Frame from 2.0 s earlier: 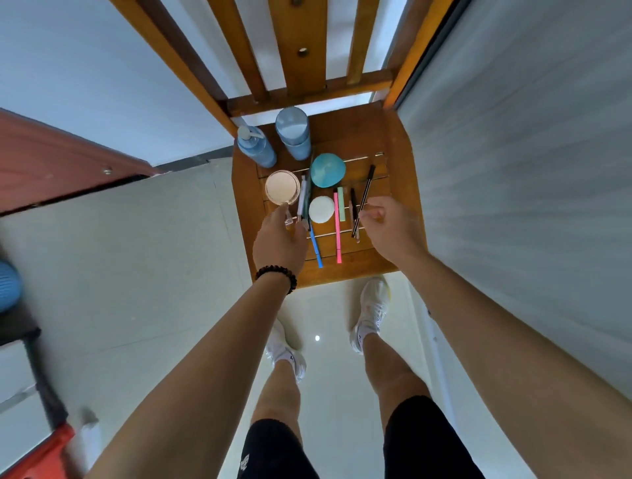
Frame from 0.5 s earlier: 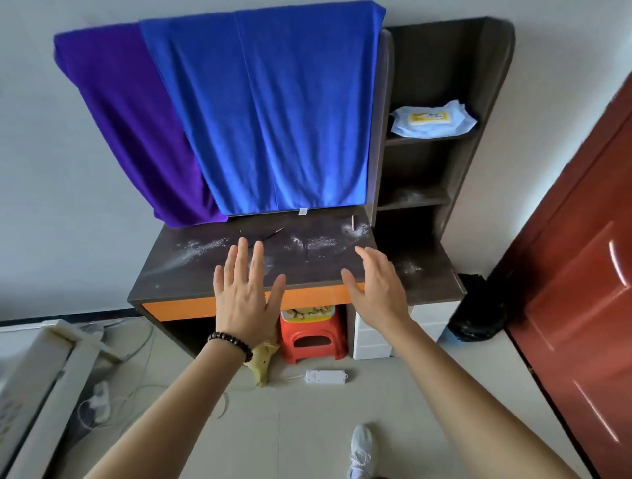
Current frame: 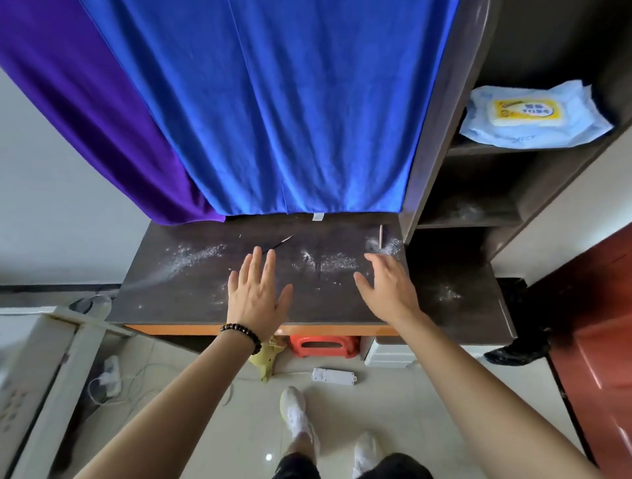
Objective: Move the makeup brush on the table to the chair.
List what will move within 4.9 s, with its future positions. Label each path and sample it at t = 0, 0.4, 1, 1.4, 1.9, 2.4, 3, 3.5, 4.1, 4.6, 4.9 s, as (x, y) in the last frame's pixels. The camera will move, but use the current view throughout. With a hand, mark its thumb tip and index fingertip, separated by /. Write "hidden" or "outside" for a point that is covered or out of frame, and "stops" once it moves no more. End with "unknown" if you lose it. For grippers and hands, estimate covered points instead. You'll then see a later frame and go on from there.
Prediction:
thin black makeup brush: (278, 245) (278, 245) (294, 243) (301, 227) (352, 241) outside hidden hidden outside outside outside
small pink makeup brush: (381, 236) (381, 236) (375, 228) (363, 216) (407, 271) outside hidden hidden outside outside outside
left hand: (288, 286)/(268, 252) (286, 251)/(276, 225) (286, 248)/(288, 245) (299, 232)/(300, 227) (355, 248)/(353, 243) outside unknown
right hand: (358, 273)/(368, 255) (359, 240)/(373, 231) (373, 227)/(380, 229) (362, 218)/(363, 216) (405, 268)/(410, 267) outside unknown

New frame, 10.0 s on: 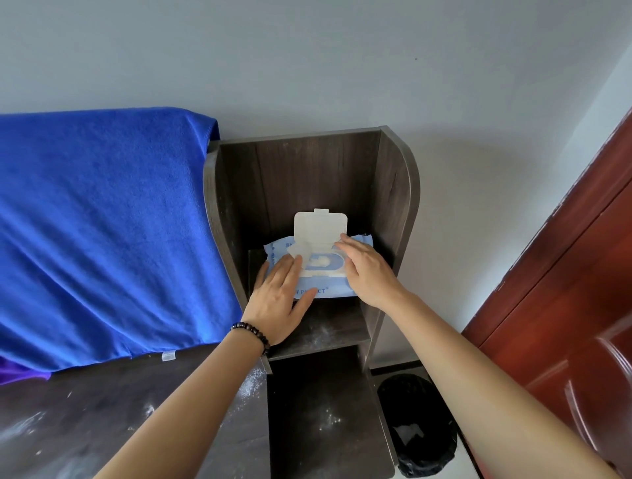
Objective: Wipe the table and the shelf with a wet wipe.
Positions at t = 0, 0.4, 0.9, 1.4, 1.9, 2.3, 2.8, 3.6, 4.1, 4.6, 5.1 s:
white wet wipe: hidden hidden hidden hidden hidden hidden hidden (316, 252) (307, 245) (306, 243) (332, 224)
right hand: (347, 257)/(338, 241) (330, 258)/(329, 250) (319, 259)/(320, 255) (326, 248)/(320, 253) (326, 258)/(325, 260) (327, 250)/(333, 255) (326, 258)/(331, 258) (325, 237)/(327, 242) (334, 231)/(331, 220) (310, 228)/(313, 224) (345, 200)/(346, 205)

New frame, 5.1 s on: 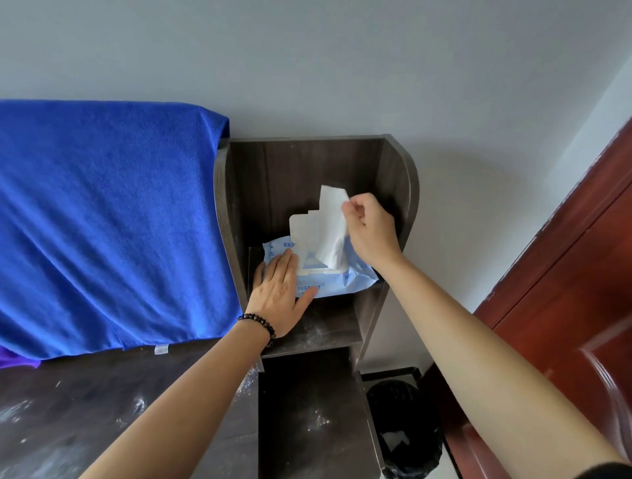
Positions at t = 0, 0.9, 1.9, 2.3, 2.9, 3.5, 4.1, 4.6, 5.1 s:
white wet wipe: (333, 225) (306, 321) outside outside outside (227, 452) (216, 451) (182, 429) (191, 392)
left hand: (313, 286)/(293, 256) (282, 316)/(287, 316) outside outside outside (137, 478)/(146, 464) (131, 464)/(145, 459) (131, 462)/(146, 458) (150, 408)/(149, 385)
right hand: (346, 203)/(347, 208) (317, 307)/(304, 310) outside outside outside/(181, 472) outside/(222, 450) (201, 473)/(209, 450) (190, 443)/(185, 432) (197, 405)/(193, 389)

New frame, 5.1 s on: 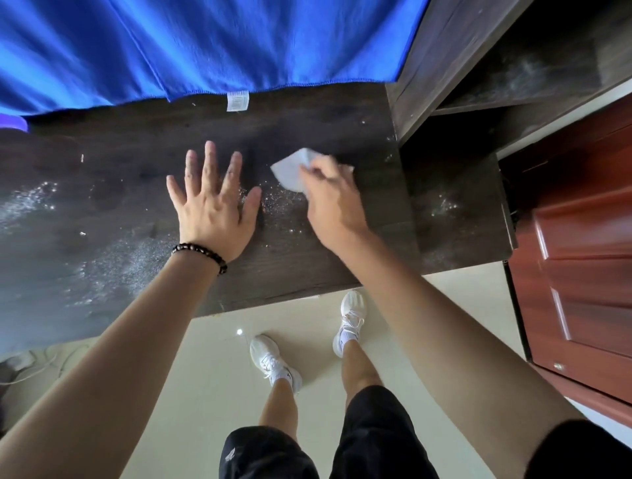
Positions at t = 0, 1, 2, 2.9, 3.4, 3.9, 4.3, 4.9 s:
white wet wipe: (304, 171) (353, 120) (338, 112) (278, 160) (359, 184) (323, 168) (232, 207) (238, 272)
left hand: (255, 192)/(235, 161) (241, 193)/(234, 166) (174, 199)/(166, 171) (121, 237)/(120, 206) (129, 238)/(125, 207) (151, 243)/(148, 213) (149, 242)/(151, 212) (136, 245)/(147, 216)
right hand: (319, 188)/(304, 167) (331, 141)/(342, 118) (308, 130)/(322, 101) (244, 180)/(259, 155) (331, 206)/(350, 175) (298, 199)/(310, 161) (215, 251)/(219, 209) (206, 316)/(224, 272)

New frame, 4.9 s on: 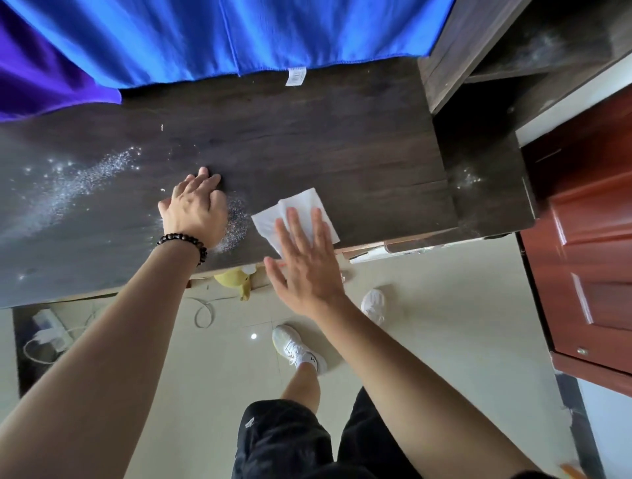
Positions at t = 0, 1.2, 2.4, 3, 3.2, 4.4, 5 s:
white wet wipe: (295, 221) (283, 209) (194, 207) (155, 206) (217, 133) (170, 155) (167, 181)
left hand: (214, 193)/(217, 175) (154, 240)/(152, 221) (95, 250)/(80, 232) (91, 252)/(78, 231) (96, 253)/(77, 231) outside outside
right hand: (270, 258)/(282, 223) (297, 219)/(286, 195) (183, 237)/(190, 212) (155, 233)/(147, 210) (210, 149)/(209, 126) (160, 174)/(166, 146) (163, 199)/(161, 172)

